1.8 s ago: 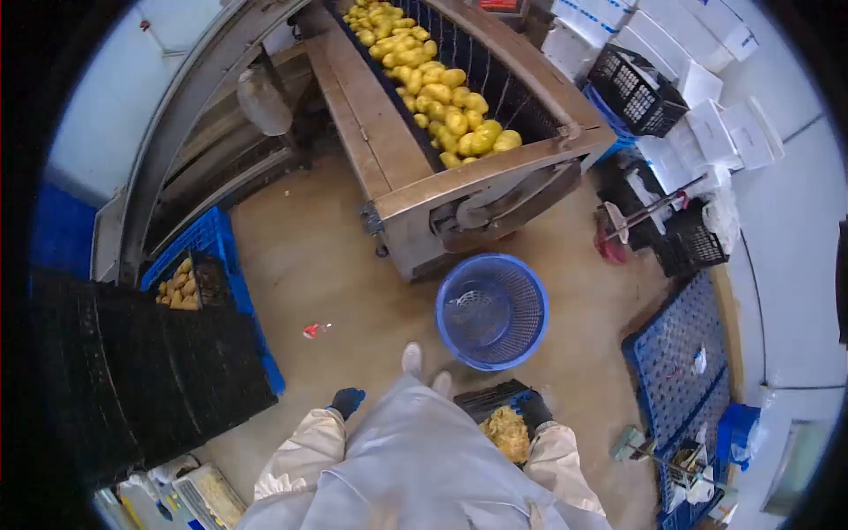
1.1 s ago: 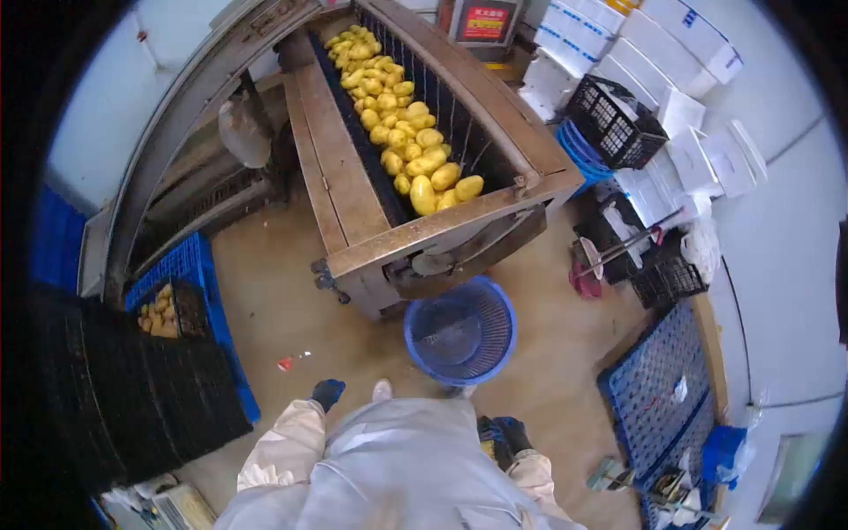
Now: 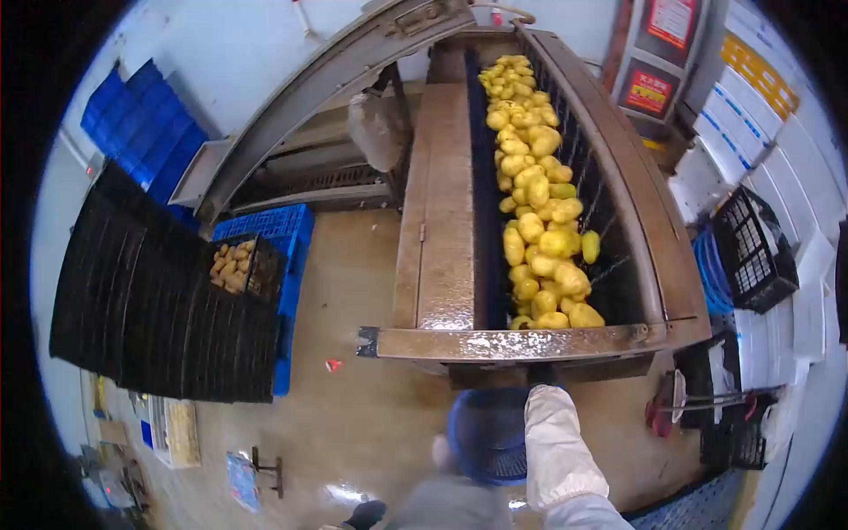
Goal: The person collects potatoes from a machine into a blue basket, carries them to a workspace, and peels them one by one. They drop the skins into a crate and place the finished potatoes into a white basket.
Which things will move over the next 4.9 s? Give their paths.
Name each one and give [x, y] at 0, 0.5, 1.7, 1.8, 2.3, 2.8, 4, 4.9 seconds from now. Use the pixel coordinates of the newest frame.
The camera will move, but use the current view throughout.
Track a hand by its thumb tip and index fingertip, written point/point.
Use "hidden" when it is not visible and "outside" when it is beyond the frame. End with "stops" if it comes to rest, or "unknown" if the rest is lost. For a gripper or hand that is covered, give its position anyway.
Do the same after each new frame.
round blue plastic basket: [493, 435] [493, 435] [493, 435] [493, 435] [493, 435] [493, 435] [514, 428] [517, 426]
metal machine hatch door: [543, 371] [556, 374] [554, 412] [553, 413] [554, 416] [564, 408] [550, 373] [550, 373]
metal latch lever with ball knob: [359, 402] [359, 402] [359, 402] [359, 402] [359, 402] [394, 391] [399, 362] hidden
left hand: [383, 504]/[385, 501] [396, 529]/[397, 526] [399, 527]/[398, 518] [399, 527]/[398, 517] [397, 472]/[402, 469] [410, 411]/[420, 403] [407, 473]/[409, 474] [360, 446]/[359, 426]
right hand: [520, 349]/[528, 344] [546, 398]/[542, 395] [548, 439]/[558, 446] [547, 439]/[558, 446] [553, 444]/[564, 451] [562, 442]/[573, 449] [538, 400]/[536, 397] [470, 496]/[473, 501]

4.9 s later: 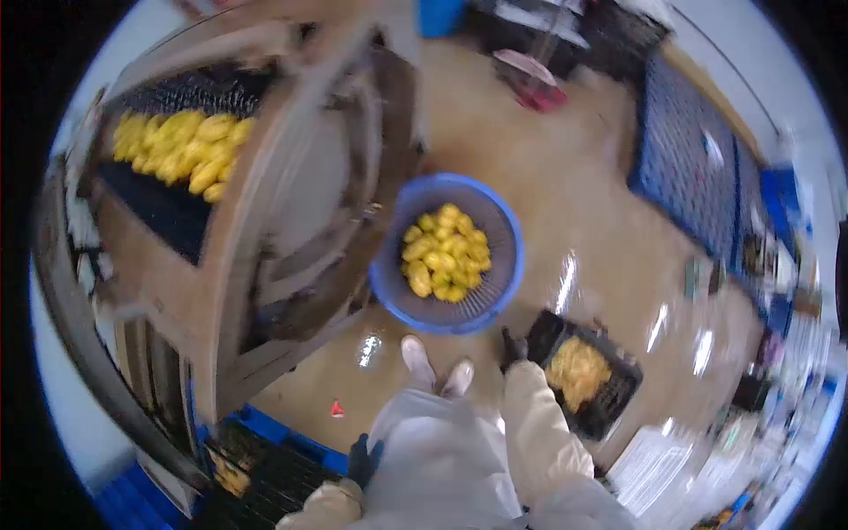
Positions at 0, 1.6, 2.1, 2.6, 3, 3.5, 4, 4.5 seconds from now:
round blue plastic basket: [447, 253] [464, 442] [549, 455] [585, 492] [600, 502] [600, 502] hidden hidden
left hand: [385, 446]/[366, 435] [436, 491]/[448, 482] [523, 491]/[519, 488] [553, 526]/[546, 527] [569, 529]/[566, 528] outside outside outside
right hand: [505, 338]/[515, 335] [463, 492]/[463, 486] [533, 526]/[534, 517] outside outside outside unknown

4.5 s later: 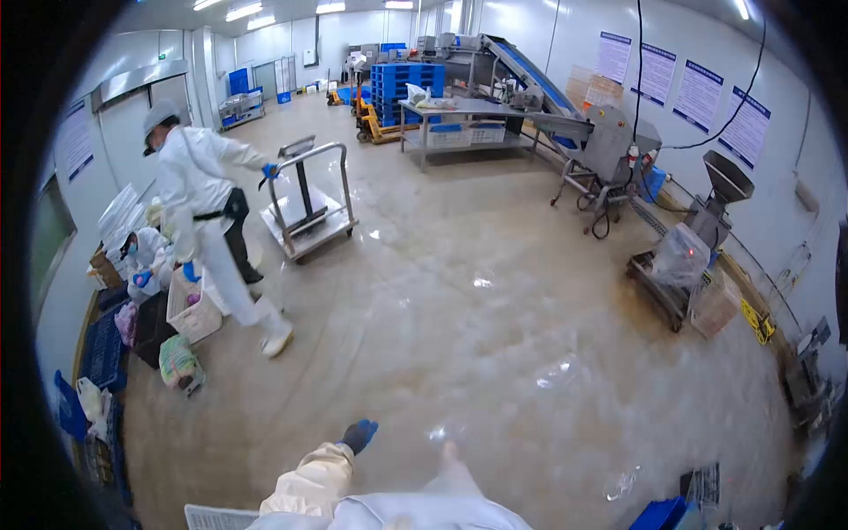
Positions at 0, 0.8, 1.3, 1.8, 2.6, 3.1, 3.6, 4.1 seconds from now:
left hand: [373, 431]/[374, 428] [384, 269]/[377, 279] [416, 212]/[410, 220] [404, 187]/[399, 196] [425, 158]/[422, 161] [428, 115]/[424, 115] [435, 107]/[432, 108] [437, 106]/[433, 106]
right hand: [542, 507]/[540, 510] [529, 313]/[532, 313] [516, 246]/[519, 250] [494, 210]/[494, 211] [489, 141]/[489, 144] [463, 118]/[464, 120] [460, 105]/[461, 106] [452, 99]/[450, 97]

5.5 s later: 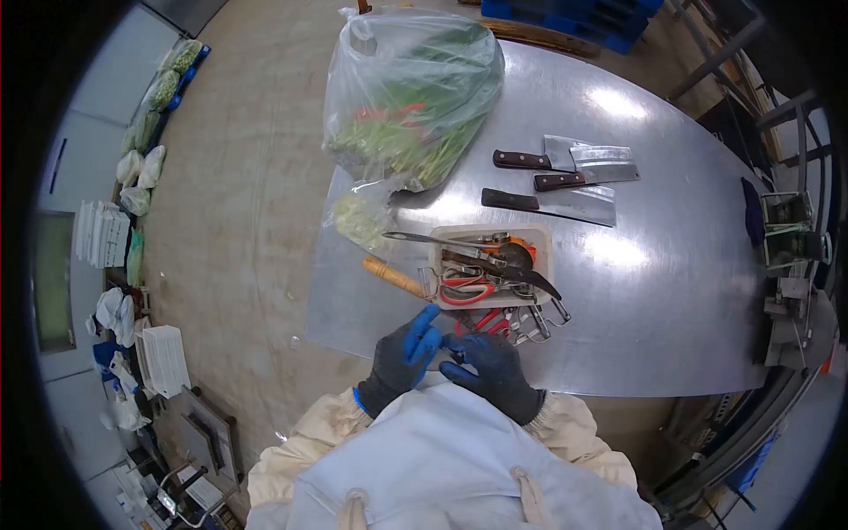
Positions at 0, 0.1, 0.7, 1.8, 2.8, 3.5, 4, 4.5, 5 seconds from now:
curved knife with light wooden handle: [411, 285] [411, 285] [411, 285] [428, 309] [411, 336] [411, 337] [380, 380] [343, 404] [372, 346]
curved knife with dark wooden handle: [502, 270] [502, 270] [502, 270] [502, 270] [503, 268] [497, 273] [493, 279] [505, 294] [477, 360]
small metal peeler: [457, 356] [452, 350] [499, 336] [564, 332] [575, 280] [572, 263] [571, 260] [592, 262] [583, 303]
left hand: [428, 334]/[429, 310] [439, 341]/[440, 305] [477, 347]/[479, 309] [395, 305]/[399, 294] [384, 345]/[381, 329] [384, 351]/[380, 336] [365, 405]/[355, 395] [356, 419]/[347, 412] [403, 382]/[397, 350]
right hand: [451, 368]/[452, 344] [452, 364]/[455, 344] [508, 348]/[512, 329] [566, 345]/[564, 336] [554, 302]/[565, 295] [568, 291]/[569, 289] [559, 299]/[565, 304] [576, 312]/[577, 318] [568, 372]/[570, 370]

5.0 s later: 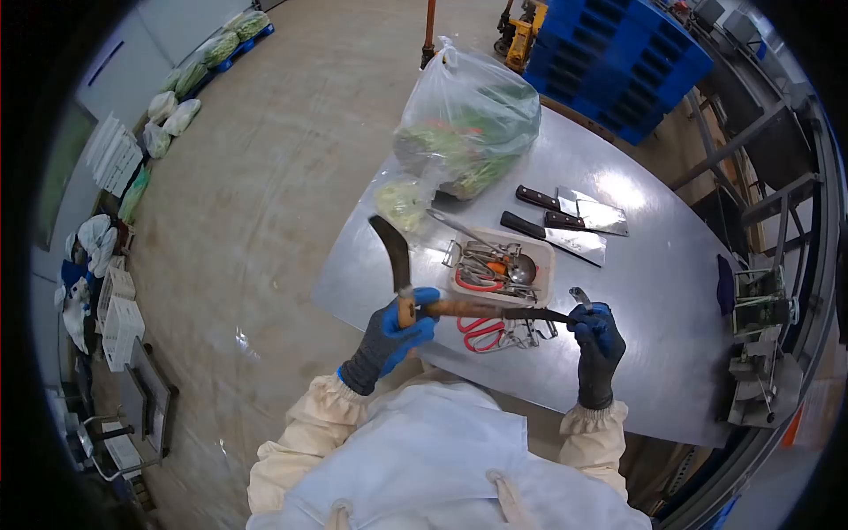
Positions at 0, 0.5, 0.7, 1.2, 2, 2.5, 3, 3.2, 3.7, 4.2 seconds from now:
curved knife with light wooden handle: [403, 288] [446, 299] [441, 290] [498, 255] [301, 364] [236, 489] [211, 508] [207, 518] outside outside
curved knife with dark wooden handle: [500, 311] [505, 311] [506, 304] [513, 254] [420, 283] hidden hidden hidden hidden hidden
small metal peeler: [580, 298] [575, 285] [572, 282] [604, 284] [452, 224] [190, 396] [154, 413] [142, 431] [150, 500] [144, 492]
left hand: [426, 323]/[427, 294] [447, 330]/[448, 308] [448, 320]/[447, 302] [460, 266]/[469, 235] [312, 385]/[306, 380] [245, 497]/[257, 495] [218, 510]/[223, 506] [212, 518]/[215, 514] outside outside
right hand: [577, 326]/[578, 325] [574, 311]/[574, 313] [573, 307]/[572, 306] [598, 295]/[597, 298] [450, 244]/[449, 223] [188, 394]/[186, 388] [154, 415]/[151, 406] [142, 431]/[140, 429] [150, 499]/[149, 499] [142, 492]/[143, 492]

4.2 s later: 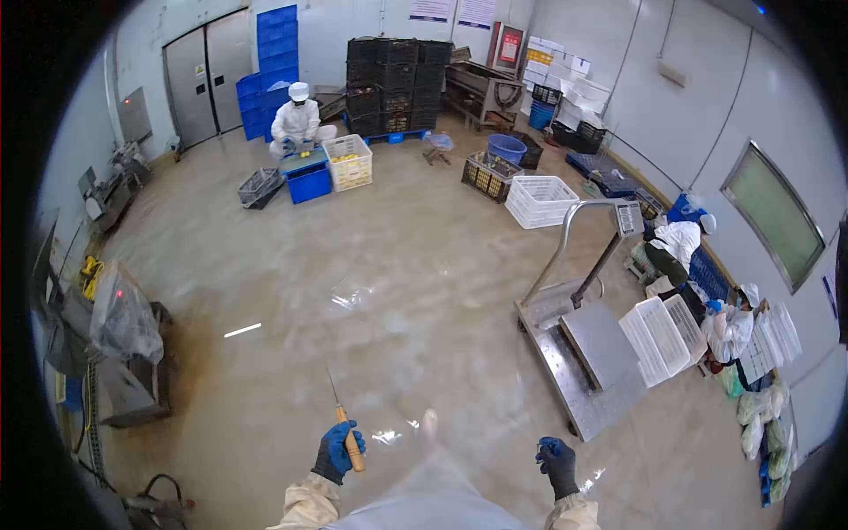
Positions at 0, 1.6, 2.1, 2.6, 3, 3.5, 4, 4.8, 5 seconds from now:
curved knife with light wooden handle: [341, 412] [384, 172] [375, 138] [404, 145] [404, 136] [421, 128] [460, 123] [478, 115] [485, 112]
small stool with blue patterned cushion: [439, 143] [439, 143] [439, 143] [439, 143] [439, 143] [439, 143] [439, 143] [446, 156] [448, 159]
left hand: [343, 425]/[353, 426] [382, 168]/[386, 173] [382, 141]/[381, 143] [400, 147]/[398, 147] [405, 138]/[402, 138] [419, 130]/[417, 129] [457, 123]/[453, 125] [474, 113]/[472, 113] [485, 115]/[483, 115]
right hand: [543, 446]/[541, 441] [487, 250]/[490, 252] [476, 182]/[475, 185] [486, 224]/[485, 227] [477, 155]/[476, 157] [470, 151]/[469, 153] [488, 141]/[486, 144] [479, 141]/[478, 143] [484, 147]/[483, 149]

